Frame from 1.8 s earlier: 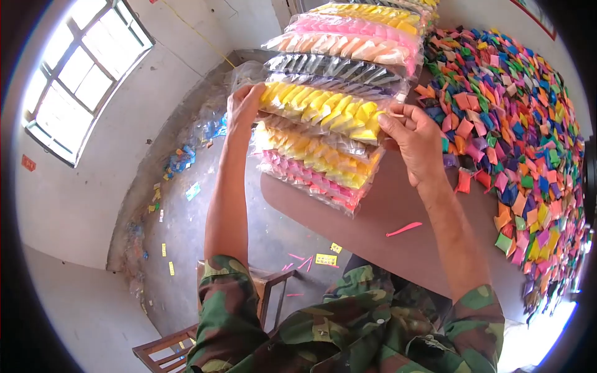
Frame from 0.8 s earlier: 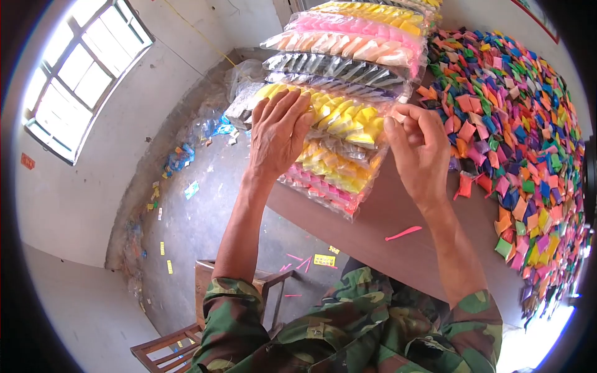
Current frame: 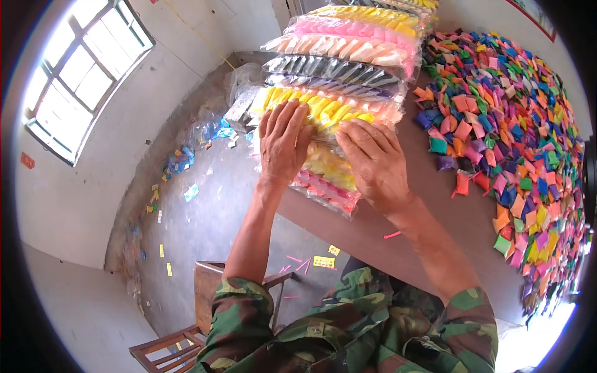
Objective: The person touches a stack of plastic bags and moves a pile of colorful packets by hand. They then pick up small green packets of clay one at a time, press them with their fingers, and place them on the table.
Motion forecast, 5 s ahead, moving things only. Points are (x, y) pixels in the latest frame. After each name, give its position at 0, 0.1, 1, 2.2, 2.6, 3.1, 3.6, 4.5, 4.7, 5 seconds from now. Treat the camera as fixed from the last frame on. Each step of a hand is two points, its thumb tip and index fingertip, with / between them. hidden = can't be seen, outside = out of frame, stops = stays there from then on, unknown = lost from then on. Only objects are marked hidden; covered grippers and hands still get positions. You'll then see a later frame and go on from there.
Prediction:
clear bag of yellow clay packets: (315, 109) (318, 110) (327, 115) stops
left hand: (305, 126)/(303, 105) (306, 126)/(304, 100) (323, 132)/(320, 104) (329, 170)/(316, 145) (322, 188)/(310, 169) (331, 199)/(318, 182) (334, 203)/(330, 204) (380, 106)/(364, 85) (371, 28)/(346, 25) (374, 44)/(348, 38)
right hand: (352, 157)/(344, 131) (352, 155)/(344, 130) (416, 218)/(418, 206) (458, 258)/(461, 252) stops

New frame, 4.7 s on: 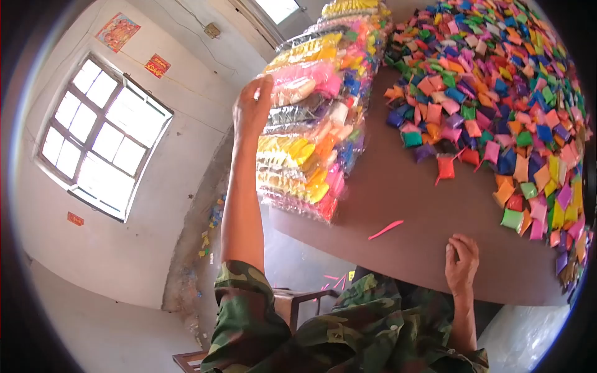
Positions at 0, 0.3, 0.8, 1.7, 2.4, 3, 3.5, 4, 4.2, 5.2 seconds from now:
left hand: (272, 81)/(266, 82) (291, 86)/(281, 86) (287, 79)/(273, 80) (290, 68)/(286, 69) (295, 74)/(289, 75) (306, 58)/(301, 63) (325, 38)/(320, 40) (344, 23)/(336, 27) (342, 27)/(340, 27) (328, 22)/(337, 14)
right hand: (452, 247)/(453, 242) (451, 247)/(452, 243) (450, 247)/(451, 243) (453, 245)/(454, 241) (454, 244)/(455, 240) (415, 184)/(414, 181) (409, 185)/(411, 185) stops

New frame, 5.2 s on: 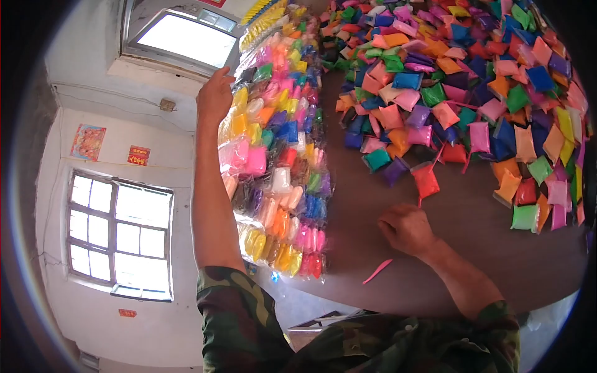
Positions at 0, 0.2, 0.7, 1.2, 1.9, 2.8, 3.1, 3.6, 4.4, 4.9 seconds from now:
left hand: (221, 87)/(226, 69) (221, 98)/(225, 86) (236, 99)/(243, 81) (252, 111)/(263, 95) (252, 110)/(264, 92) (230, 125)/(237, 112) (241, 123)/(248, 112) (243, 119)/(248, 113) (229, 149)/(235, 137) (248, 160)/(256, 147)

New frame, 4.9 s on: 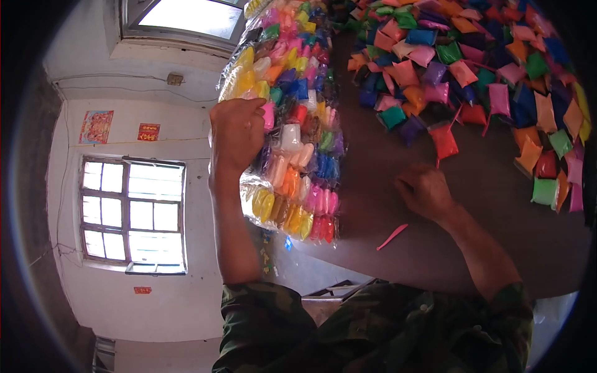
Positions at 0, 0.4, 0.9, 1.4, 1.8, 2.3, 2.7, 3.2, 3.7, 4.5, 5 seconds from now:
left hand: (253, 115)/(262, 101) (256, 119)/(265, 104) (289, 140)/(292, 124) (300, 193)/(300, 175) (221, 185)/(210, 164) (242, 197)/(230, 179) (250, 198)/(242, 179) (304, 197)/(296, 187) (323, 210)/(310, 195) (346, 218)/(328, 200) (347, 217)/(328, 201)
right hand: (401, 183)/(403, 182) (401, 183)/(402, 182) (401, 183)/(402, 181) (401, 184)/(398, 181) (423, 215)/(423, 207) (486, 269)/(486, 263) stops

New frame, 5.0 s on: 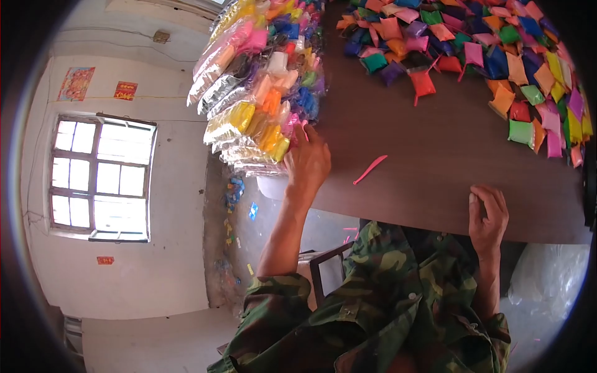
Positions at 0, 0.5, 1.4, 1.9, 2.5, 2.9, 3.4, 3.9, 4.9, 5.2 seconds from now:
left hand: (324, 146)/(307, 126) (332, 156)/(316, 136) (331, 161)/(321, 144) (335, 181)/(328, 163) (327, 191)/(319, 173) (322, 188)/(308, 165) (310, 185)/(293, 164) (301, 179)/(285, 160) (283, 156)/(255, 141) (265, 149)/(230, 136)

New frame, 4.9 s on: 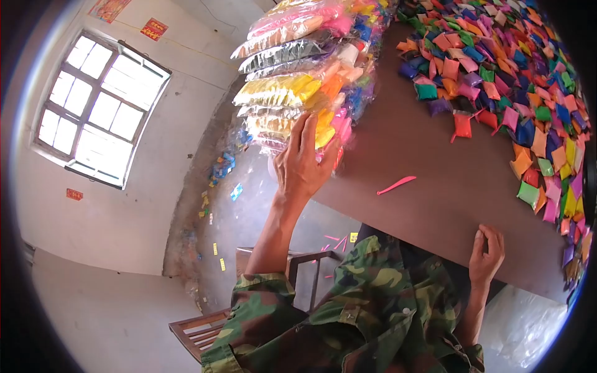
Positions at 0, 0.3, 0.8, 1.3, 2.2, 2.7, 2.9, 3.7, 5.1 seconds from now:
left hand: (332, 143)/(312, 117) (324, 128)/(292, 100) (401, 192)/(398, 175) (401, 181)/(397, 178) (405, 166)/(403, 162) (399, 162)/(398, 155) stops
right hand: (482, 233)/(483, 227) (481, 233)/(482, 227) (483, 233)/(485, 228) (483, 232)/(484, 228) (482, 236)/(487, 232) (485, 239)/(489, 237) (485, 241)/(490, 238) (483, 238)/(488, 234) (483, 234)/(487, 231)

